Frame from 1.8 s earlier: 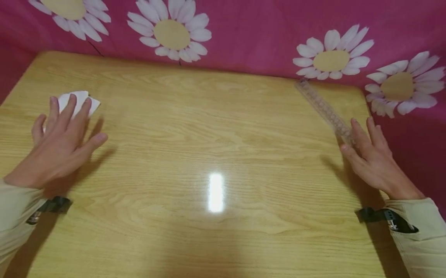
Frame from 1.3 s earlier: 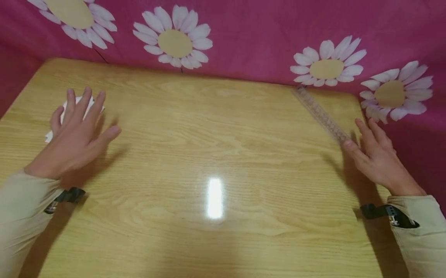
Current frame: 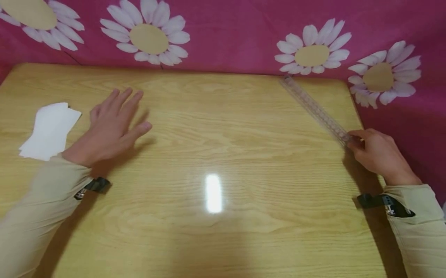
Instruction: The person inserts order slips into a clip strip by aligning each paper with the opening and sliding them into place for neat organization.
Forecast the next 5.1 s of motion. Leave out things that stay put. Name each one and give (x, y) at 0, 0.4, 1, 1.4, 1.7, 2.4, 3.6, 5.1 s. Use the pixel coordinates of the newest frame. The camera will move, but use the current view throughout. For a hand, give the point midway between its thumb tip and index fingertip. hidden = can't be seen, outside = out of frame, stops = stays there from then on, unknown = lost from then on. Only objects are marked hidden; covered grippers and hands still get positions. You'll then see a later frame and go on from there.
clear plastic clip strip: (316, 111) (317, 111) (308, 111) (294, 111) (285, 114) (261, 118) (225, 121) (195, 116)
left hand: (152, 108) (168, 108) (190, 102) (200, 101) (204, 104) (214, 105) (192, 115) (161, 111)
right hand: (346, 138) (347, 138) (340, 135) (330, 132) (325, 132) (305, 129) (269, 124) (238, 113)

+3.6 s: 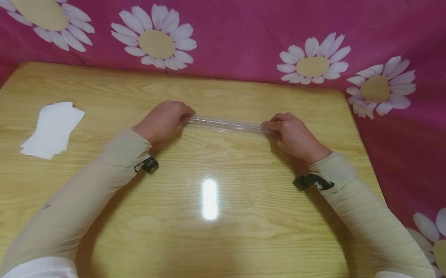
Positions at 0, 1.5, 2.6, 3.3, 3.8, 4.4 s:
clear plastic clip strip: (227, 125) (197, 119) (193, 117) stops
left hand: (196, 118) (165, 114) (154, 102) (107, 84) (64, 91) (53, 110)
right hand: (270, 130) (240, 119) stops

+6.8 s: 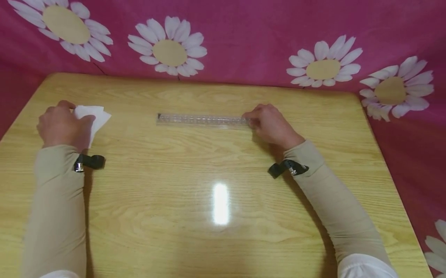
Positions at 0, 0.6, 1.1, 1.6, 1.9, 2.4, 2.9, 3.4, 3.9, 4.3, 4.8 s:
white paper slip: (86, 124) (87, 125) (86, 126) (86, 124) (86, 123) (86, 117) (89, 114) (99, 113) (110, 113) (121, 114) (129, 115)
left hand: (92, 111) (87, 112) (90, 118) (91, 112) (91, 110) (88, 102) (89, 102) (99, 105) (108, 103) (119, 103) (126, 105)

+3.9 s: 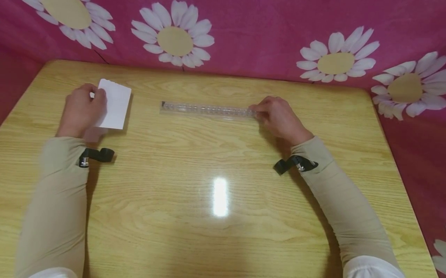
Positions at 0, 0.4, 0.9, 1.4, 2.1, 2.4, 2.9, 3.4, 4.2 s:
white paper slip: (111, 104) (123, 105) (131, 107) (136, 113) (140, 115) (140, 116) (144, 117) (145, 117) (152, 122)
left hand: (109, 94) (121, 94) (129, 96) (135, 102) (140, 104) (141, 106) (144, 107) (147, 114) (154, 118)

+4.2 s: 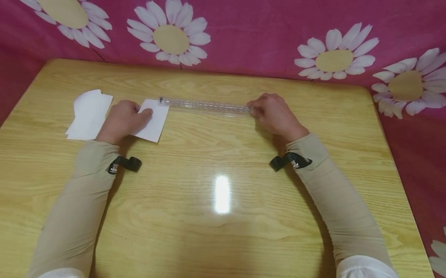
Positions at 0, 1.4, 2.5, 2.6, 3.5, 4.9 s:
white paper slip: (150, 120) (162, 122) (170, 122) (170, 122) (175, 122) (180, 123)
left hand: (151, 117) (166, 118) (171, 120) (172, 120) (175, 120) (178, 120)

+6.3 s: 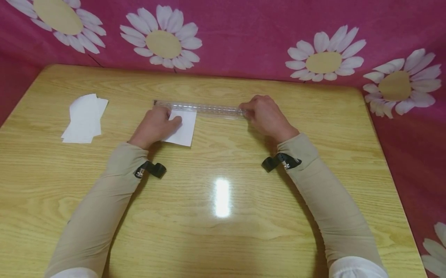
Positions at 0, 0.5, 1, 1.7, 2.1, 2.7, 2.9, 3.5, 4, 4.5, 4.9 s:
white paper slip: (180, 125) (180, 126) (183, 125) (186, 125) (188, 126) (191, 126) (192, 126) (194, 127) (196, 126) stops
left hand: (178, 123) (180, 123) (182, 123) (185, 123) (186, 123) (190, 124) (190, 123) (193, 124) (194, 124) stops

